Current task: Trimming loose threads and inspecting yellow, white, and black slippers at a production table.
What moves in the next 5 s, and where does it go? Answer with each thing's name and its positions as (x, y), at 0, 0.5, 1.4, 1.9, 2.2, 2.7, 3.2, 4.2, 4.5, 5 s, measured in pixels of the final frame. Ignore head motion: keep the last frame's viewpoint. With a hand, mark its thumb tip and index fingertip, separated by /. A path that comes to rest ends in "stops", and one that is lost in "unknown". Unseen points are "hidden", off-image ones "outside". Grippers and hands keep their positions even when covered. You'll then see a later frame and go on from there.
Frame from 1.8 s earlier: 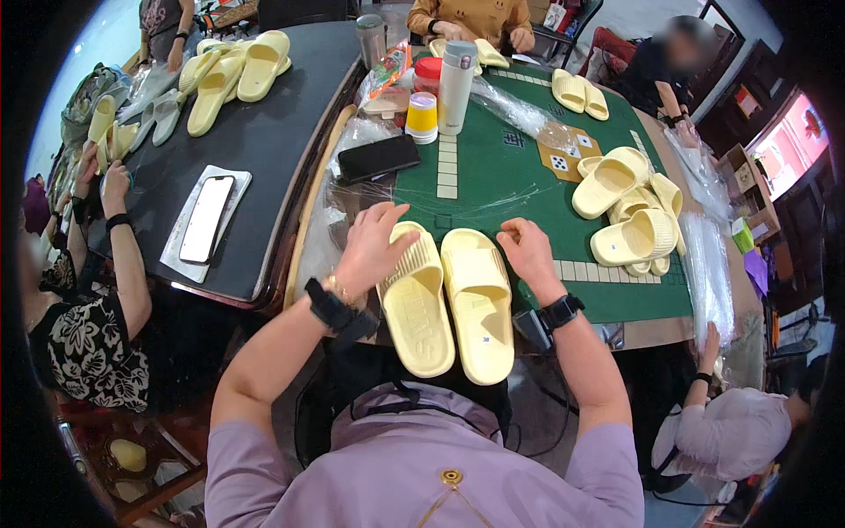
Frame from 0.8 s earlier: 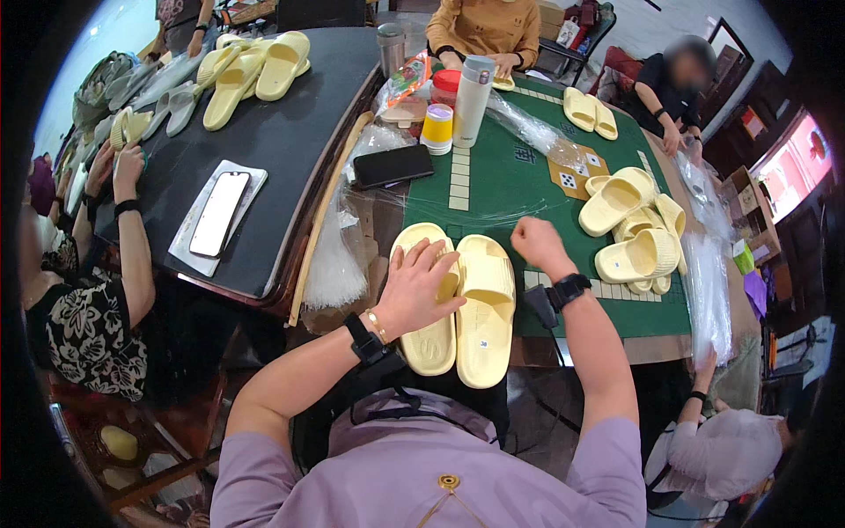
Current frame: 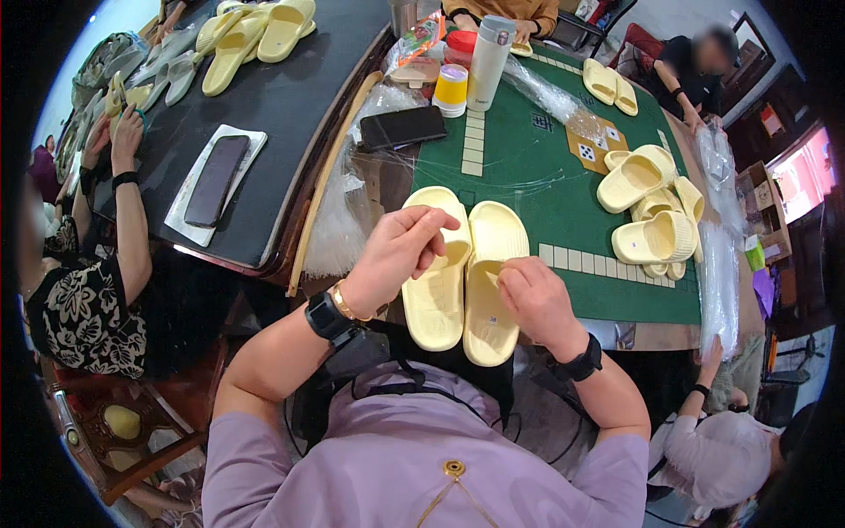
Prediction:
thin clear plastic tie: (475, 248) (447, 363) (472, 229) (451, 241) hidden hidden hidden (477, 195) stops
left hand: (441, 216)/(455, 232) (415, 350)/(400, 358) (402, 203)/(392, 221) (405, 198)/(396, 201) (443, 188)/(438, 184) (485, 205)/(488, 199) (486, 205)/(487, 203) (469, 200)/(470, 190) stops
right hand: (508, 288)/(510, 280) (490, 350)/(496, 346) (541, 271)/(539, 257) (498, 297)/(502, 293) (490, 290)/(490, 274) (480, 284)/(481, 268) (477, 281)/(479, 266) (489, 196)/(484, 197) stops

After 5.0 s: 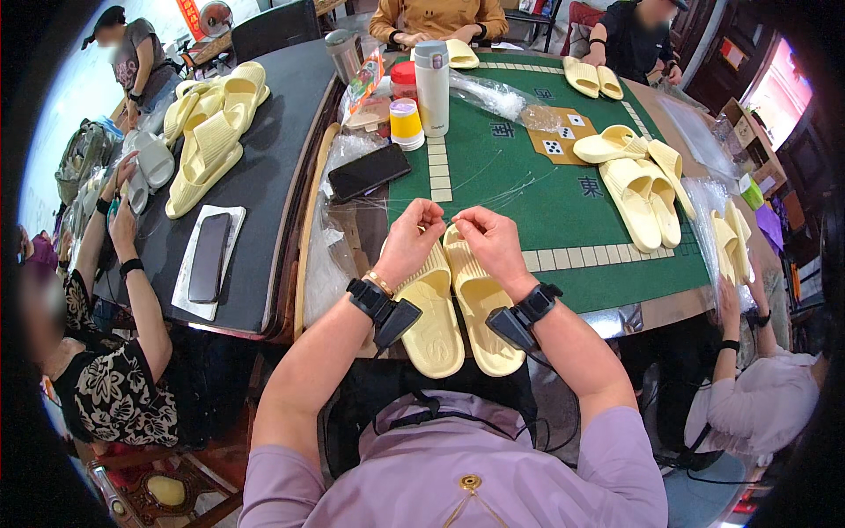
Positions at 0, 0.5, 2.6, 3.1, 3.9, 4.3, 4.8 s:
pale yellow slipper (left foot): (429, 310) (429, 310) (407, 298) (426, 292) (441, 302) (585, 167) (585, 167)
pale yellow slipper (right foot): (485, 304) (485, 304) (464, 285) (482, 280) (517, 279) (632, 209) (632, 209)
pale yellow slipper (left foot): hidden hidden hidden hidden (435, 165) (464, 205) (501, 260)
pale yellow slipper (right foot): hidden hidden hidden hidden (499, 224) (491, 299) (498, 358)
left hand: (442, 227)/(437, 217) (443, 228)/(439, 217) (205, 156)/(213, 149) (251, 142)/(248, 147) (446, 249)/(441, 204) (464, 318)/(457, 274) (479, 378)/(479, 348)
right hand: (459, 222)/(456, 220) (455, 226)/(453, 223) (430, 318)/(456, 306) (443, 288)/(461, 291) (477, 261)/(482, 269) (587, 205)/(593, 213) (525, 221)/(519, 228)

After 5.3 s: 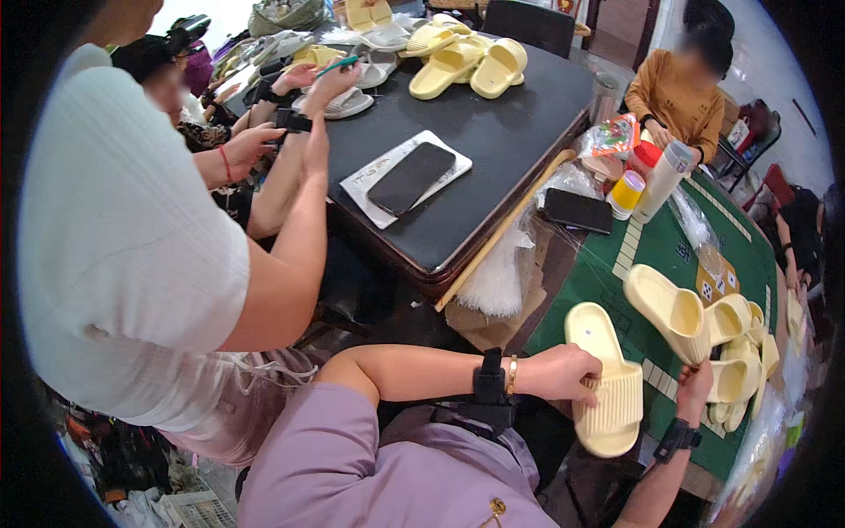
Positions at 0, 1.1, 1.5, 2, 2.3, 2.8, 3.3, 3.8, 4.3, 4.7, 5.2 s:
pale yellow slipper (left foot): (667, 312) (601, 312) (583, 312) (566, 323) (568, 329) (552, 327) (556, 326) (564, 326) (563, 324) (561, 325) (556, 324)
pale yellow slipper (right foot): (603, 379) (592, 377) (590, 374) (600, 365) (600, 368) (594, 361) stops
left hand: (589, 405)/(587, 384) (605, 352)/(601, 341) (605, 347)/(593, 339) (600, 339)/(587, 335) (596, 348)/(584, 344) (579, 351)/(567, 341) (585, 352)/(570, 344) (590, 352)/(576, 341) (590, 352)/(575, 341) (589, 353)/(575, 341) (583, 347)/(572, 336)
right hand: (706, 354)/(697, 356) (645, 392)/(644, 385) (659, 383)/(658, 375) (643, 368)/(637, 359) (645, 368)/(640, 359) (654, 331)/(655, 326) (635, 276)/(632, 265) (641, 280)/(644, 279) (639, 282)/(640, 278) (644, 277)/(646, 277) (705, 272)/(706, 276)

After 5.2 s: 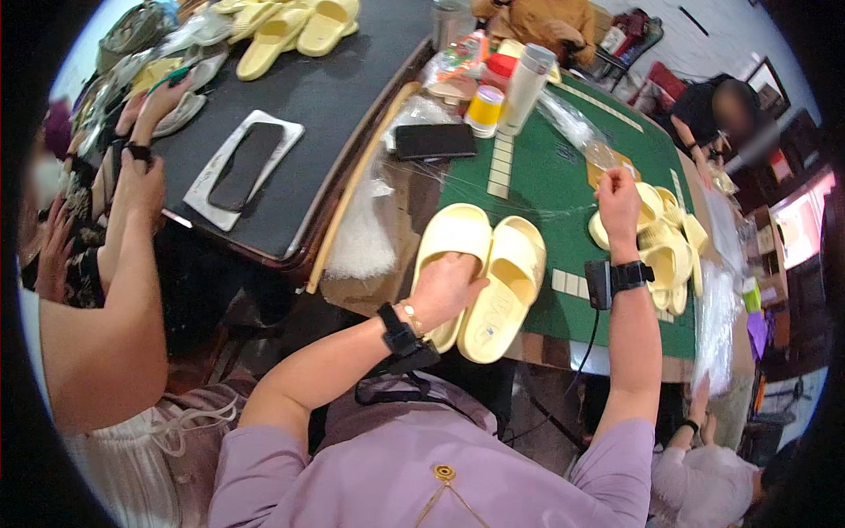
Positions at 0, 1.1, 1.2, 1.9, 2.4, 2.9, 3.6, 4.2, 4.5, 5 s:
thin clear plastic tie: (557, 211) (451, 367) (450, 368) (482, 283) hidden hidden hidden (495, 213) (502, 209) (495, 218)
left hand: (485, 283)/(470, 275) (428, 349)/(407, 356) (426, 352)/(405, 360) (452, 272)/(423, 285) (468, 268)/(462, 266) (448, 238)/(440, 243) (434, 207)/(421, 190) (446, 199)/(443, 192) (475, 204)/(475, 199) (487, 224)/(485, 216)
right hand: (601, 175)/(603, 179) (480, 367)/(485, 360) (480, 366)/(484, 361) (513, 303)/(515, 289) (529, 444)/(509, 423) (617, 402)/(614, 370) (537, 226)/(538, 229) (537, 229)/(536, 226) (529, 211)/(526, 208) (507, 220)/(503, 217)

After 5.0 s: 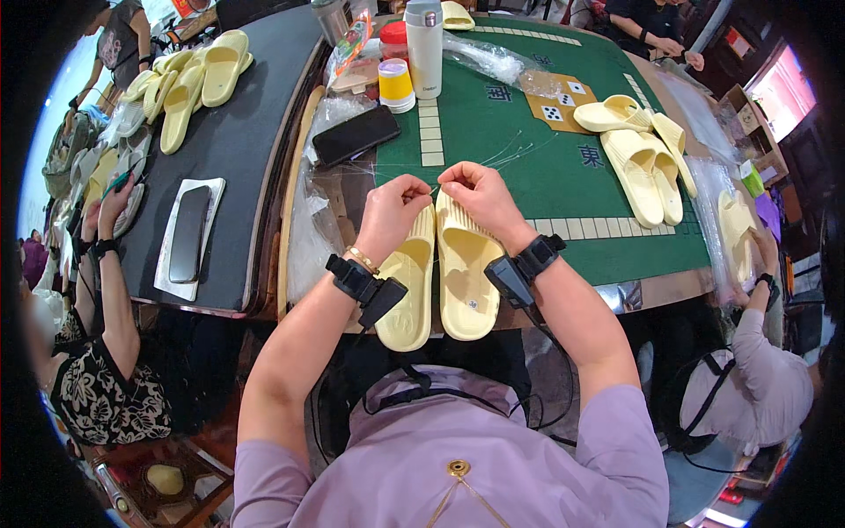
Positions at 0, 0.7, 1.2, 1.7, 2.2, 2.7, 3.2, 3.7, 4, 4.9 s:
right hand: (447, 186)/(443, 184) (444, 191)/(441, 189) (446, 188)/(443, 187) (441, 194)/(440, 195) (436, 195)/(438, 194) (432, 198)/(436, 198) (430, 199)/(433, 197) (451, 168)/(452, 156) (491, 147)/(494, 139) (584, 138)/(581, 138)

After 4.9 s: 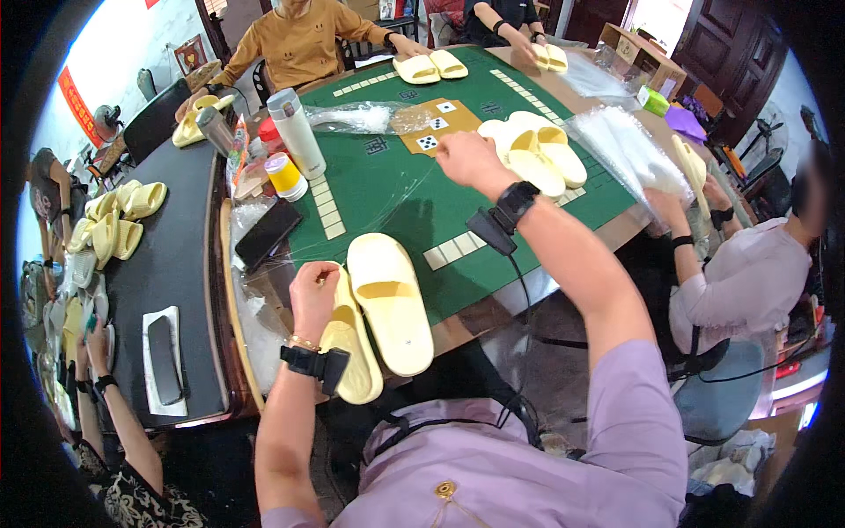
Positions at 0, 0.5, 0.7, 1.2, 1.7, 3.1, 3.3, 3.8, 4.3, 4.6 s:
right hand: (451, 154)/(451, 155) (671, 131)/(672, 124) (645, 131)/(646, 124) (585, 148)/(580, 135) (582, 150)/(575, 136) (478, 130)/(470, 152) (479, 142)/(481, 159) (486, 164)/(498, 171) (496, 176)/(508, 176) (503, 183)/(512, 184)

